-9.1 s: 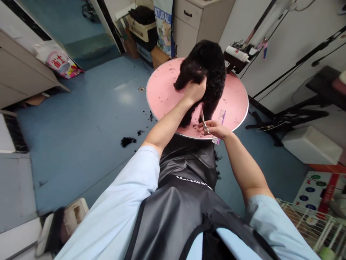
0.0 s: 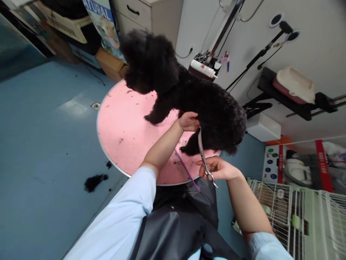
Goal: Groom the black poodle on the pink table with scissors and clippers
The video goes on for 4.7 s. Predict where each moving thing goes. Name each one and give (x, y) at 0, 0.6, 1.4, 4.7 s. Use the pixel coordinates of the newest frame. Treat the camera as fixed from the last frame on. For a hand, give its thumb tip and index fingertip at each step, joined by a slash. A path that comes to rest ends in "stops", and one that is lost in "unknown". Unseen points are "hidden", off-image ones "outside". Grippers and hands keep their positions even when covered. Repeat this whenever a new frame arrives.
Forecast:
curved silver scissors: (205, 162) (196, 163) (190, 163) (184, 160)
left hand: (198, 112)/(208, 117) (197, 113)/(205, 119) (197, 110)/(205, 117) (198, 112)/(194, 119)
right hand: (212, 181)/(195, 166) (196, 178)/(186, 162) (188, 178)/(181, 165) (179, 172)/(178, 162)

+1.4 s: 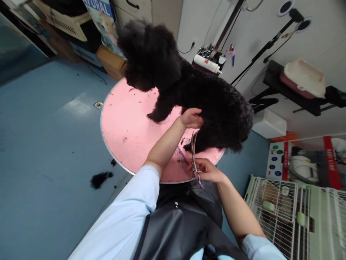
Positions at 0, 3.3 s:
curved silver scissors: (195, 162) (188, 159)
left hand: (201, 107)/(210, 114) (202, 109)/(198, 116)
right hand: (193, 177)/(185, 164) (183, 170)/(182, 161)

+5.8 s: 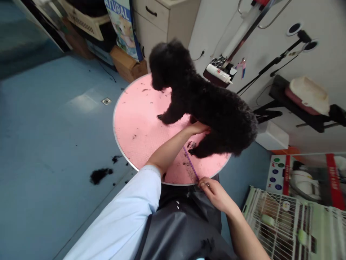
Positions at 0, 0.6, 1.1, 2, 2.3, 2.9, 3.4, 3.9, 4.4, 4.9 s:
curved silver scissors: (204, 184) (194, 176) (186, 166) (172, 147) (169, 129) (169, 130) (168, 130) (167, 130) (167, 129) (162, 137)
purple grooming comb: (191, 164) (198, 166) (192, 163) (174, 154) stops
right hand: (201, 182)/(199, 187) (194, 177)/(193, 176) unknown

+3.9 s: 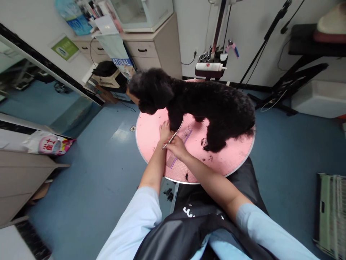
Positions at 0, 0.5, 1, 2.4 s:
curved silver scissors: (174, 136) (173, 135) (170, 143) (181, 172)
purple grooming comb: (175, 155) (175, 155) (175, 155) (187, 147)
right hand: (165, 146)/(169, 140) (165, 145)/(169, 139) (164, 148)/(168, 142) (185, 165)/(186, 164)

